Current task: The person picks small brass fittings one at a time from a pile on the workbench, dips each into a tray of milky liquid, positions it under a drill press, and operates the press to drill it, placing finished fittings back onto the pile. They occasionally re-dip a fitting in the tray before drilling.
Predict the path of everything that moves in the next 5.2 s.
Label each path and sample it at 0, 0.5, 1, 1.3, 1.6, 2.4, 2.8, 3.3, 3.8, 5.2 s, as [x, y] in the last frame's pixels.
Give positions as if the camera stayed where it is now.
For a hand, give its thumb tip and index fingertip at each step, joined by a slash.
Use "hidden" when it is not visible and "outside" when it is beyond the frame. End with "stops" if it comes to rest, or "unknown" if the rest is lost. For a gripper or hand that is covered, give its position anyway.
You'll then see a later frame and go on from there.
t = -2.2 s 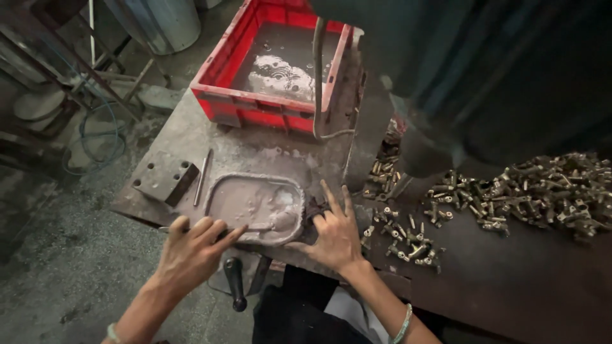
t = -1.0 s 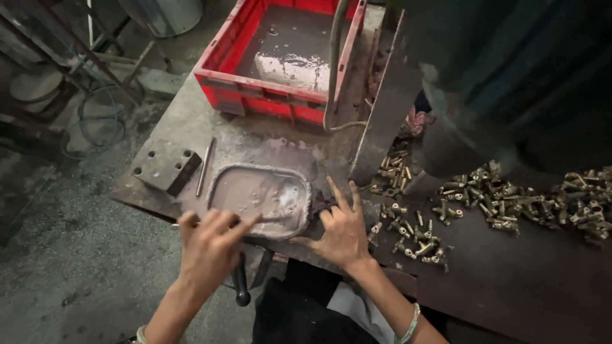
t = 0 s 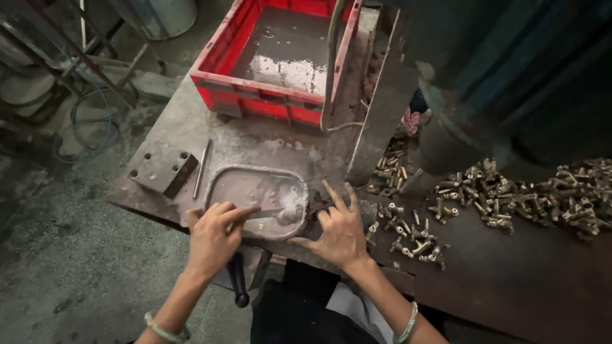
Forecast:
flat metal strip: [244, 217] [226, 230] [244, 219] [229, 237] [225, 232] [227, 218] [233, 192] stops
dark rag: [318, 204] [318, 204] [318, 204] [318, 204] [318, 204] [318, 204] [423, 203] [393, 228] [427, 208] [422, 192]
small brass fitting: hidden hidden hidden hidden hidden hidden [354, 214] [379, 227] [422, 195] [409, 187]
left hand: [244, 222]/[256, 207] [217, 243]/[245, 223] [237, 228]/[250, 211] [227, 248]/[249, 224] [217, 247]/[238, 222] [218, 206]/[226, 178] [336, 251]/[343, 224] [362, 226]/[367, 207] [394, 218]/[394, 196] [356, 240]/[361, 223]
right hand: [291, 241]/[321, 213] [293, 242]/[323, 217] [293, 241]/[322, 215] [292, 242]/[324, 215] [294, 240]/[322, 211] [293, 242]/[322, 215] [410, 221]/[408, 208] [385, 240]/[385, 227] [408, 209]/[399, 207] [402, 203]/[393, 191]

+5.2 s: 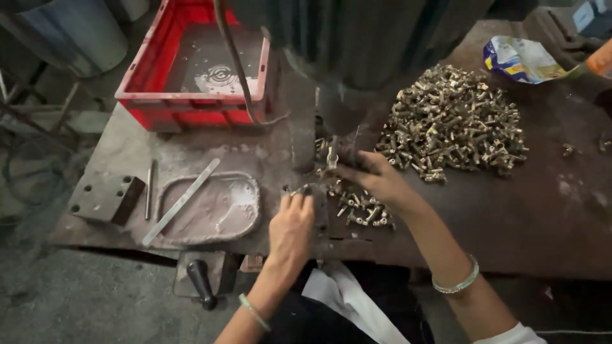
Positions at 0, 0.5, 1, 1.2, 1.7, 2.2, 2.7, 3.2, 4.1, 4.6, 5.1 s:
dark rag: [352, 161] [350, 159] [348, 168] [350, 169] [347, 168] [347, 169] [348, 169] [349, 171] [327, 208] [351, 174] [348, 177]
small brass fitting: [332, 158] [330, 154] [329, 160] [328, 163] [326, 162] [328, 162] [329, 160] [331, 162] [220, 118] hidden hidden
small brass fitting: hidden [301, 209] [301, 209] [301, 209] [301, 209] [301, 209] [301, 209] [301, 209] [301, 209] [332, 158] [331, 165]
left hand: [310, 220]/[311, 204] [353, 204]/[350, 203] [237, 220]/[239, 210] [240, 224]/[244, 213] [279, 237]/[278, 230] [303, 229]/[299, 223] [302, 204]/[298, 186] [296, 201]/[285, 178] [241, 189]/[239, 179] [332, 176]/[327, 157] [347, 184]/[364, 176]
right hand: [338, 175]/[329, 167] [336, 169]/[330, 163] [335, 174]/[332, 166] [336, 173]/[332, 163] [335, 172]/[330, 166] [336, 176]/[332, 168] [334, 178]/[330, 168] [336, 177]/[330, 171] [347, 229]/[336, 217] [343, 182]/[338, 176] [332, 181]/[339, 171]

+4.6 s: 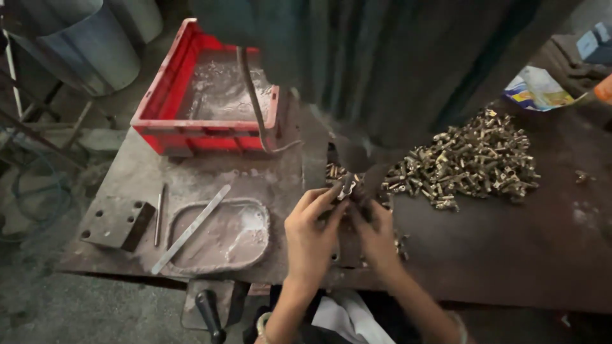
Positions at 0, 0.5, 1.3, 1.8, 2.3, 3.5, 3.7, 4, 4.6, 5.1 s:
dark rag: [359, 200] [355, 203] [356, 188] [354, 188] [358, 191] [365, 194] [358, 199] stops
left hand: [342, 205]/[337, 186] [353, 208]/[370, 199] [311, 262]/[323, 235] [351, 236]/[346, 234] [357, 260]/[351, 249] [254, 247]/[254, 239] [283, 257]/[283, 251] [301, 252]/[297, 243] [309, 225]/[301, 210] [304, 239]/[299, 224]

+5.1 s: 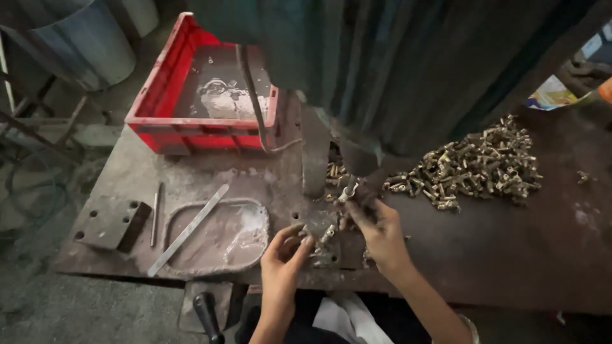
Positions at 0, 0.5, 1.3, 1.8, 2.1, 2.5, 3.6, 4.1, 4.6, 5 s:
dark rag: [364, 199] [365, 202] [351, 252] [362, 204] [363, 199] [355, 208] [366, 186] [363, 189] [363, 197] [367, 203]
small brass fitting: [347, 193] [346, 195] [294, 224] hidden hidden hidden hidden hidden hidden hidden
small brass fitting: [328, 233] [328, 233] [328, 233] [347, 195] [345, 191] [337, 202] [346, 190] [344, 187] [344, 190] [348, 194]
left hand: [309, 241]/[303, 225] [314, 221]/[301, 195] [277, 254]/[282, 245] [344, 216]/[340, 195] [341, 229]/[342, 216] [391, 209]/[393, 198] [312, 249]/[317, 231] [367, 240]/[371, 226] [250, 243]/[254, 235] [266, 253]/[267, 245]
right hand: [350, 205]/[342, 200] [353, 211]/[347, 202] [351, 273]/[355, 263] [347, 218]/[341, 205] [352, 201]/[348, 198] [340, 210]/[355, 205] [353, 202]/[340, 191] [348, 206]/[340, 198] stops

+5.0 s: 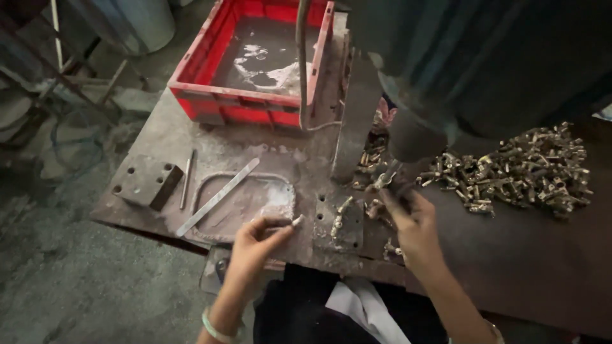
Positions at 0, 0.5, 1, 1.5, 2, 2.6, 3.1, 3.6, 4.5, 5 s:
dark rag: [401, 191] [399, 187] [399, 182] [397, 186] [396, 189] [365, 269] [365, 215] [395, 188] [383, 184] [395, 179]
small brass fitting: [337, 226] [337, 226] [337, 226] [337, 226] [337, 226] [337, 226] [354, 215] [389, 175] [374, 179] [384, 175]
left hand: [288, 229]/[290, 222] [331, 246]/[329, 236] [347, 207]/[339, 195] [325, 226]/[319, 207] [346, 202]/[333, 171] [336, 261]/[335, 250] [346, 225]/[343, 204] [369, 190]/[369, 173] [383, 240]/[390, 227] [352, 265]/[368, 241]
right hand: [383, 193]/[377, 184] [383, 191]/[378, 183] [383, 187]/[377, 180] [381, 191]/[374, 184] [386, 203]/[381, 188] [369, 276]/[367, 263] [362, 229]/[355, 210] [383, 195]/[378, 189] [371, 195]/[365, 185] [381, 194]/[372, 186]

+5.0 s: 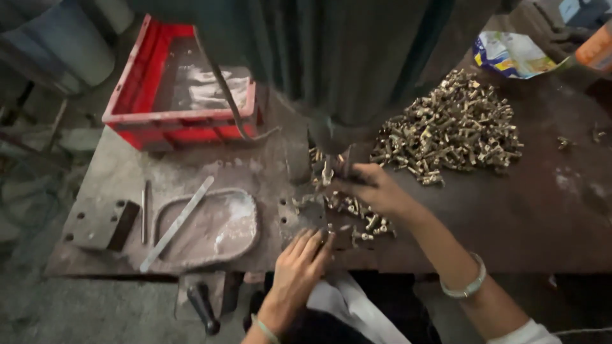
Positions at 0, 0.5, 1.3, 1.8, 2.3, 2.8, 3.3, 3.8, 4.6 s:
dark rag: [346, 173] [342, 175] [347, 181] [350, 180] [347, 178] [351, 178] [347, 181] [349, 187] [329, 208]
small brass fitting: [327, 173] [323, 175] [326, 176] [327, 175] [326, 172] [332, 173] [328, 174] [326, 170] [173, 73]
left hand: [321, 264]/[331, 237] [346, 227]/[346, 221] [242, 236]/[243, 228] [294, 243]/[288, 237] [304, 233]/[292, 225] [303, 219]/[302, 202] [294, 242]/[286, 224] [308, 206]/[303, 188] [236, 200]/[229, 180]
right hand: [335, 190]/[327, 184] [333, 189]/[324, 181] [335, 189]/[329, 179] [333, 186]/[326, 182] [332, 186]/[326, 180] [336, 187]/[329, 181] [334, 189]/[329, 184] [339, 195]/[334, 188] [334, 226]/[332, 219]

